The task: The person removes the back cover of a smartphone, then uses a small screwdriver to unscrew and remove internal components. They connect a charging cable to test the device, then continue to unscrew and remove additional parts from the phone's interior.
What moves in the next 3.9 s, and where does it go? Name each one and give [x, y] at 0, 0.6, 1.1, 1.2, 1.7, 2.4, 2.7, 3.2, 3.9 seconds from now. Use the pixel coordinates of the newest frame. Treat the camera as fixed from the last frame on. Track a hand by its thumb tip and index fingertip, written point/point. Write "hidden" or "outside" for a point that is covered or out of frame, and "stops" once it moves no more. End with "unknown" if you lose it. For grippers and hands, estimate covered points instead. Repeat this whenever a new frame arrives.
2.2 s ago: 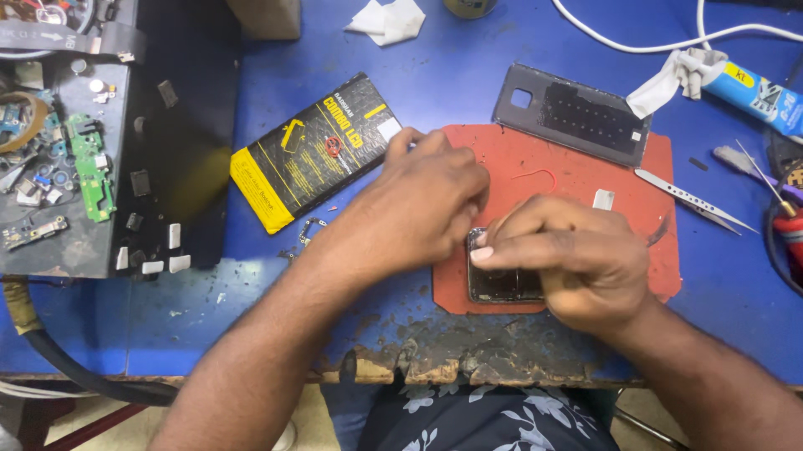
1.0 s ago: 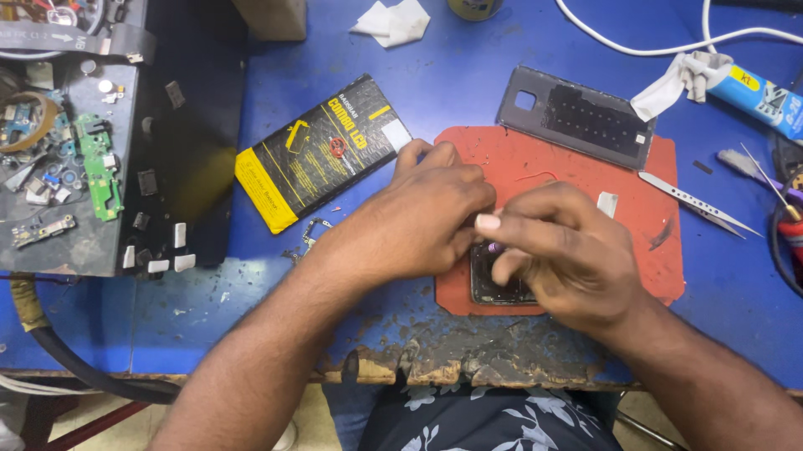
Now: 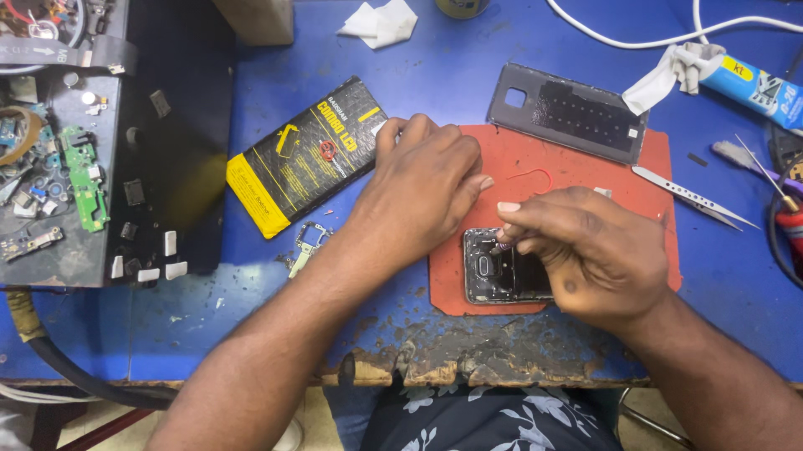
smartphone with exposed internals: [532, 271] [532, 271] [532, 271] [532, 271] [532, 271] [532, 271] [532, 271] [488, 292] [488, 290]
small purple screwdriver: [504, 242] hidden hidden hidden hidden [530, 217] [505, 224] hidden hidden
left hand: [485, 182]/[470, 172] [475, 176]/[470, 155] [459, 182]/[473, 171] [460, 184]/[474, 177] [467, 198]/[470, 194] [474, 191]/[476, 179] [466, 180]/[472, 175] [461, 263]/[449, 235] [455, 260]/[452, 234]
right hand: [534, 233]/[513, 207] [540, 261]/[499, 245] [538, 248]/[505, 237] [537, 249]/[500, 232] [535, 246]/[496, 225] [531, 213]/[540, 182] [510, 212]/[505, 188] [487, 247]/[470, 238] [493, 246]/[458, 255]

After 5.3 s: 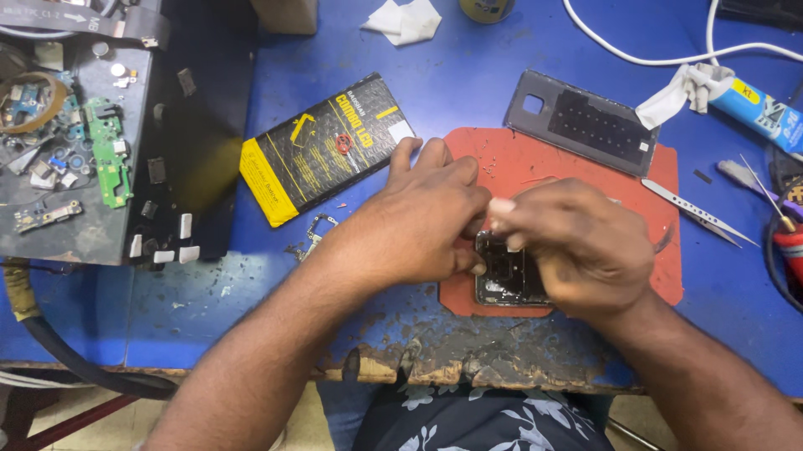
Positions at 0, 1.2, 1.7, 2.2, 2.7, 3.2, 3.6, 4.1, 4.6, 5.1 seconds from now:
smartphone with exposed internals: [527, 273] [534, 272] [518, 290] [522, 285] [540, 273] [556, 266] [556, 266] [567, 266] [567, 268] [574, 265]
small purple screwdriver: hidden [506, 228] [510, 229] [514, 230] [518, 232] [657, 180] [627, 297] [614, 316] [625, 307] [609, 311]
black motherboard cover with foil sheet: [511, 271] [511, 271] [511, 271] [511, 271] [511, 271] [511, 271] [511, 271] [556, 265] [529, 274] [537, 271]
left hand: [469, 270]/[469, 229] [471, 276]/[462, 239] [471, 271]/[469, 231] [469, 271]/[476, 227] [474, 257]/[473, 232] [487, 171]/[496, 162] [503, 215]/[509, 196] [510, 261]/[555, 235] [492, 248]/[525, 253] [508, 325]/[547, 246]
right hand: [532, 227]/[504, 204] [527, 216]/[521, 191] [508, 245]/[500, 225] [527, 235]/[495, 218] [540, 224]/[532, 197] [666, 170]/[711, 152] [636, 307]/[574, 256] [613, 329]/[558, 276] [601, 327]/[562, 271] [604, 318]/[538, 280]

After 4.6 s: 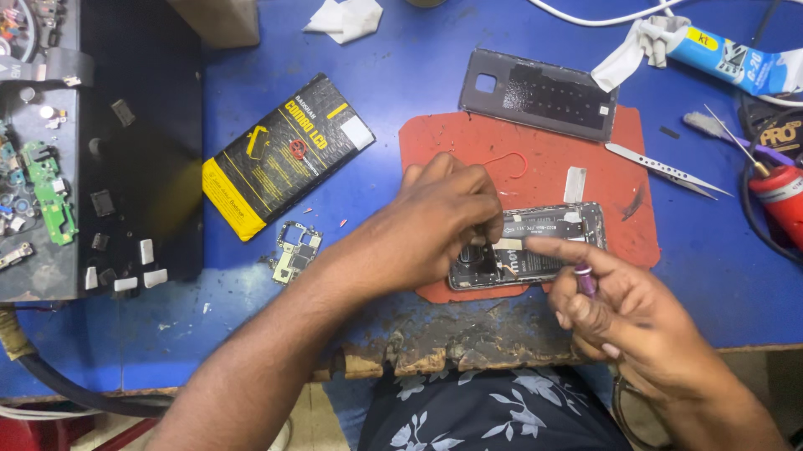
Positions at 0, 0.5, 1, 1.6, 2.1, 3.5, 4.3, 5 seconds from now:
smartphone with exposed internals: [529, 247] [533, 243] [534, 245] [520, 245] [520, 245] [490, 208] [499, 209] [479, 210]
small purple screwdriver: [586, 281] [567, 288] [568, 277] [641, 199] hidden [691, 203] stops
black motherboard cover with foil sheet: [477, 261] [484, 257] [511, 250] [410, 158] [423, 148] [412, 144] stops
left hand: [455, 235]/[487, 237] [477, 311]/[504, 227] [474, 309]/[514, 202] [414, 194]/[416, 105] [414, 191]/[419, 97] [492, 229]/[505, 214] [495, 231]/[502, 213] [480, 183]/[493, 188]
right hand: [572, 302]/[536, 249] [572, 293]/[511, 261] [573, 286]/[545, 271] [635, 209]/[646, 176] [597, 231]/[601, 195] [501, 202]/[497, 179] [505, 221]/[521, 200] [551, 190]/[567, 175]

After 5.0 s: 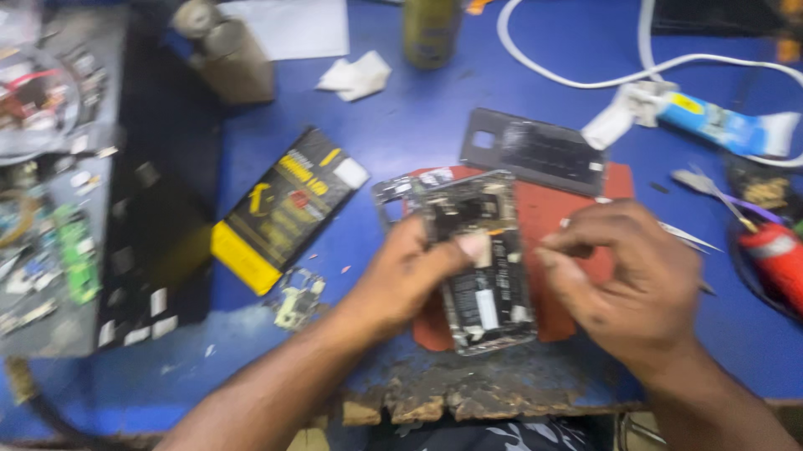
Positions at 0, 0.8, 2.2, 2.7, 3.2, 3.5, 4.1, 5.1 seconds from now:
smartphone with exposed internals: [477, 266] [443, 226] [576, 198] [577, 217] [524, 244] [489, 261] [479, 270] [502, 273]
white charging cable with cream plug: hidden hidden outside [171, 400] [153, 432] outside outside outside
white charging cable with white plug: hidden hidden outside [168, 383] [151, 421] outside outside outside
left hand: [477, 243]/[489, 246] [432, 203]/[445, 190] [389, 395]/[356, 341] [294, 390]/[291, 384] [318, 428]/[338, 424] [393, 415]/[389, 398] [423, 385]/[402, 378] [416, 382]/[391, 380]
right hand: [544, 252]/[558, 240] outside [538, 207]/[541, 192] [574, 194]/[557, 186] [545, 288]/[511, 239] [489, 314]/[475, 262] [483, 307]/[475, 299] [494, 313]/[481, 287]

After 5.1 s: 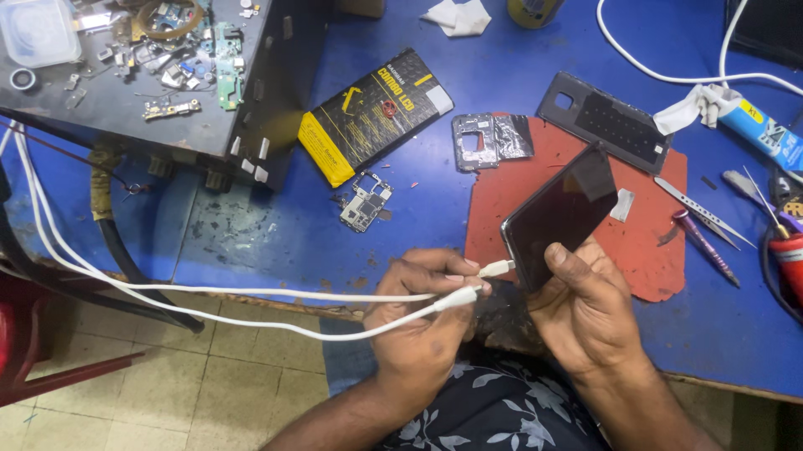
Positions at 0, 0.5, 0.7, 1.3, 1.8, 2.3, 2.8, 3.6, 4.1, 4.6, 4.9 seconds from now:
smartphone with exposed internals: [561, 217] [590, 224] [590, 225] [575, 221] [550, 224] [551, 224] [552, 227] [475, 229] [462, 226] stops
white charging cable with cream plug: [251, 292] [244, 300] [244, 297] [267, 316] [252, 311] [248, 315] [242, 323] [254, 295] [258, 287] [252, 287] [244, 292]
white charging cable with white plug: [238, 322] [185, 335] [154, 312] stops
left hand: [472, 290]/[450, 281] [472, 286]/[454, 288] [470, 285]/[453, 287] [457, 329]/[450, 308] [463, 304]/[452, 308] [465, 302]/[452, 315] [497, 311]/[481, 229] [466, 281]/[475, 232] [450, 253]/[465, 220] [464, 295]/[457, 218] [460, 296]/[456, 227]
right hand: [553, 245]/[540, 225] [545, 261]/[565, 217] [542, 265]/[563, 221] [520, 275]/[536, 231] [512, 282]/[521, 237] [509, 280]/[518, 236] [505, 287]/[516, 235] [560, 284]/[556, 270] [542, 276]/[537, 262] [528, 277]/[524, 265] [527, 277]/[522, 262]

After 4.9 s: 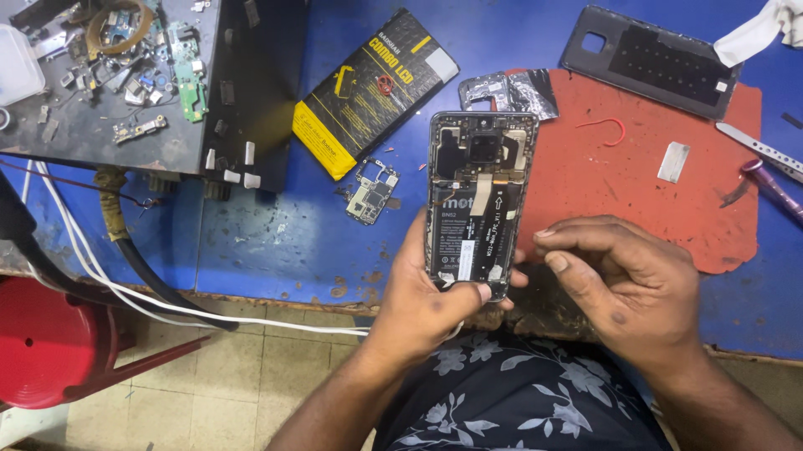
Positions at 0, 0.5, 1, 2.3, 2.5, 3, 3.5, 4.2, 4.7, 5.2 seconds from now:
smartphone with exposed internals: [479, 207] [505, 215] [513, 225] [514, 225] [512, 225] [514, 227] [515, 226] [514, 228] [512, 227] [505, 228]
left hand: [481, 282]/[474, 205] [488, 282]/[481, 219] [493, 287]/[491, 226] [492, 290]/[498, 233] [492, 289]/[499, 235] [493, 290]/[496, 228] [491, 291]/[496, 227] [493, 292]/[501, 228] [495, 293]/[492, 227] [494, 293]/[489, 230]
right hand: [558, 257]/[552, 241] [552, 205]/[557, 158] [549, 208]/[563, 172] [546, 207]/[559, 179] [544, 208]/[557, 179] [524, 215]/[529, 166] [531, 214]/[528, 171] [529, 213]/[530, 177] [520, 208]/[520, 170] [544, 213]/[533, 166]

